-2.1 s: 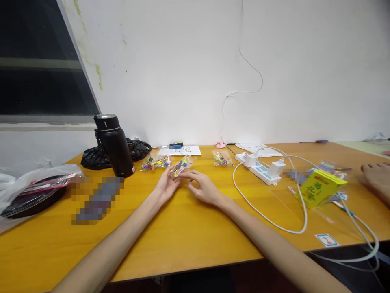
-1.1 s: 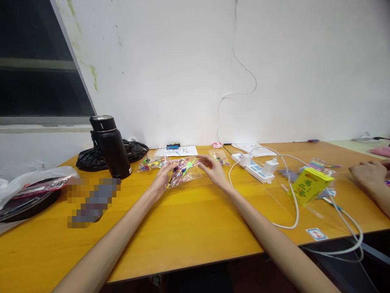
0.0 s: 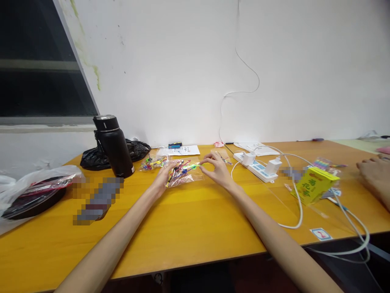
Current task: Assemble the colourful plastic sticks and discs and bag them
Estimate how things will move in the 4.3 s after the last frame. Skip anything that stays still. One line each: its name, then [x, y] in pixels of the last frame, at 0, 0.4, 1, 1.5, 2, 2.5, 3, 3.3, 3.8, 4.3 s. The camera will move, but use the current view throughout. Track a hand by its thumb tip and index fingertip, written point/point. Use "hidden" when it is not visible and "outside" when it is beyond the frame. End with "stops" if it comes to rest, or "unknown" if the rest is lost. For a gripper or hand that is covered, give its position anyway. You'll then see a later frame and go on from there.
green stick with disc: [191, 167] [190, 169] [191, 175] [191, 177] [190, 181] [191, 176] [191, 180] [191, 181] [191, 175] [197, 166]
blue stick with disc: [185, 172] [184, 173] [184, 177] [185, 180] [185, 180] [185, 179] [185, 183] [185, 183] [187, 179] [196, 171]
right hand: [201, 166]/[200, 165] [199, 167]/[196, 167] [196, 175]/[190, 167] [196, 175]/[190, 168] [194, 185]/[188, 176] [194, 180]/[188, 169] [193, 185]/[187, 167] [193, 184]/[187, 173] [195, 174]/[192, 172] [202, 164]/[201, 162]

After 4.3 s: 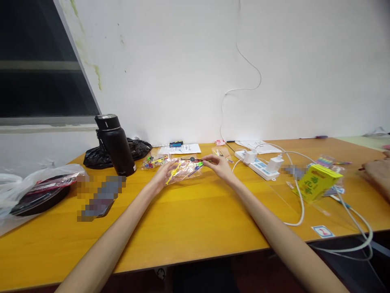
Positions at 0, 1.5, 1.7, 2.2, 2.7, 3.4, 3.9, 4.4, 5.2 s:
clear plastic bag: [183, 171] [179, 166] [179, 166] [170, 162] [182, 168] [185, 175] [186, 176] [175, 162] [182, 169]
black plastic stick: [194, 160] [196, 172] stops
black plastic disc: [193, 160] [196, 173] stops
green stick with disc: [198, 164] [205, 178] stops
blue stick with disc: [196, 168] [206, 186] stops
white stick with disc: hidden hidden [191, 166] [200, 175] [198, 178] stops
yellow stick with disc: [174, 173] [170, 170] [170, 170] [162, 167] [173, 172] [178, 176] [181, 178] [207, 164] [201, 185]
left hand: [176, 161]/[179, 160] [171, 159]/[174, 158] [171, 159]/[174, 157] [161, 157]/[165, 155] [174, 160]/[179, 160] [180, 164]/[186, 162] [181, 164]/[187, 163] [166, 155]/[171, 154] [176, 160]/[181, 158]
right hand: [203, 162]/[201, 160] [200, 165]/[199, 167] [199, 167]/[198, 167] [206, 165]/[205, 167] [197, 167]/[194, 165] [193, 171]/[188, 168] [193, 174]/[189, 171] [212, 156]/[210, 155] [198, 166]/[196, 164]

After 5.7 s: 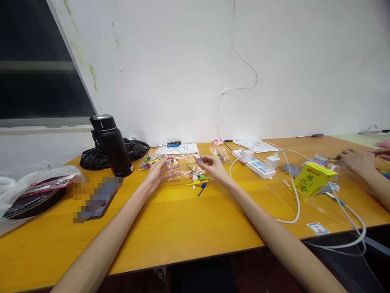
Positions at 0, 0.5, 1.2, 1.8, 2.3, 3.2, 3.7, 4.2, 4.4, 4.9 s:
clear plastic bag: [181, 167] [185, 163] [184, 165] [183, 167] [148, 177] [144, 182] stops
black plastic stick: [193, 171] [193, 171] [193, 171] [193, 171] [193, 171] hidden hidden [192, 184] [193, 174] [184, 170]
black plastic disc: [193, 172] [193, 172] [193, 172] [193, 172] [193, 172] hidden hidden [192, 184] [196, 175] [186, 171]
white stick with disc: [195, 177] [195, 177] [195, 177] [195, 177] [195, 177] [192, 190] [184, 201] stops
left hand: [169, 157]/[173, 157] [173, 161]/[172, 157] [185, 176]/[177, 151] [182, 180]/[178, 155] [144, 192]/[148, 168] [196, 186]/[198, 177] [192, 187]/[195, 183] [189, 181]/[190, 179] [187, 181]/[189, 176] [190, 179]/[192, 168]
right hand: [196, 162]/[195, 161] [200, 159]/[199, 158] [198, 163]/[196, 161] [201, 158]/[197, 153] [205, 161]/[202, 161] [194, 184]/[190, 183] [194, 184]/[192, 186] [193, 183]/[190, 183] [196, 172]/[193, 172] [192, 175]/[184, 167]

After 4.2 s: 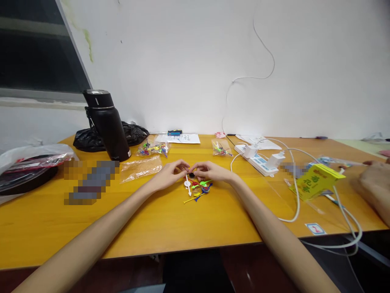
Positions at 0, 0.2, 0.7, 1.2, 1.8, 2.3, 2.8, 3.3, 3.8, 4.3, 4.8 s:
black plastic stick: [193, 175] [194, 164] [186, 159] [185, 168] [190, 162] [192, 164] [189, 165] [188, 167] [198, 152] [196, 160] [191, 160]
black plastic disc: [192, 175] [197, 166] [188, 161] [186, 170] [189, 162] [190, 165] [189, 169] [187, 172] [183, 165] [184, 166] [186, 166]
left hand: [190, 171]/[191, 169] [188, 171]/[189, 166] [191, 169]/[194, 159] [187, 164]/[191, 164] [189, 166]/[194, 162] [192, 164]/[191, 168] [191, 167]/[191, 173] [191, 169]/[192, 176] [186, 165]/[185, 169] [191, 170]/[189, 172] [188, 163]/[186, 170]
right hand: [193, 173]/[190, 173] [197, 163]/[194, 162] [194, 165]/[186, 157] [192, 177]/[180, 161] [196, 172]/[187, 161] [194, 174]/[190, 164] [191, 166]/[188, 168] [190, 172]/[189, 170] [200, 155]/[196, 154] [197, 161]/[195, 159] [195, 159]/[193, 156]

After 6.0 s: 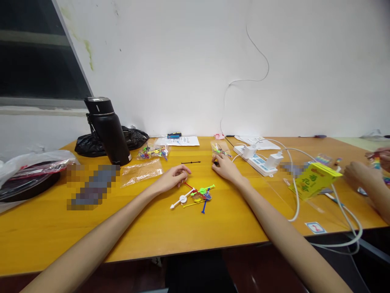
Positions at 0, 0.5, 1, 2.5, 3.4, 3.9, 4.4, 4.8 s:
red plastic stick: [193, 188] [197, 191] [192, 167] [189, 164] [190, 169] [202, 157] [198, 160] [193, 160]
red plastic disc: [195, 191] [195, 190] [190, 166] [190, 166] [191, 173] [185, 170] [189, 177] [190, 177]
left hand: [190, 174]/[190, 175] [192, 185]/[189, 187] [186, 163]/[183, 168] [190, 167]/[193, 168] [193, 174]/[192, 176] [187, 169]/[188, 170] [191, 174]/[192, 176] [193, 174]/[193, 176]
right hand: [214, 163]/[213, 161] [212, 161]/[212, 159] [202, 159]/[198, 160] [193, 171]/[186, 160] [194, 171]/[192, 174] [204, 156]/[201, 156] [198, 161]/[198, 160] [194, 161]/[193, 161]

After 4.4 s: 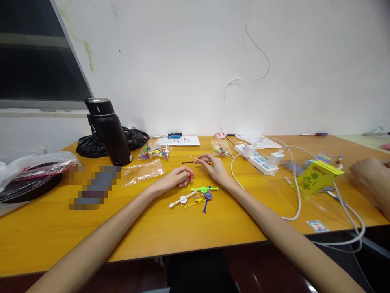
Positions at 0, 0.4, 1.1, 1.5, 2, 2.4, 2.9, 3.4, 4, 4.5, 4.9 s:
red plastic disc: [190, 177] [191, 177] [187, 165] [193, 161] [212, 160] [211, 160] hidden hidden [210, 162] stops
green stick with disc: [204, 190] [204, 190] [204, 190] [204, 190] [204, 190] [204, 190] [202, 187] [186, 167] stops
left hand: [192, 174]/[193, 176] [194, 173]/[194, 176] [186, 162]/[186, 167] [185, 161]/[188, 167] [190, 171]/[190, 172] [196, 185]/[196, 182] [196, 187]/[194, 188] [186, 164]/[183, 167] [187, 163]/[188, 163] [189, 164]/[188, 168] [188, 163]/[187, 172]
right hand: [199, 161]/[198, 160] [194, 161]/[194, 161] [186, 171]/[184, 166] [190, 164]/[191, 161] [210, 161]/[210, 160] [209, 162]/[209, 161] [208, 155]/[206, 157] [190, 167]/[188, 166] [187, 168]/[183, 163] [189, 169]/[185, 163] [189, 167]/[186, 168]

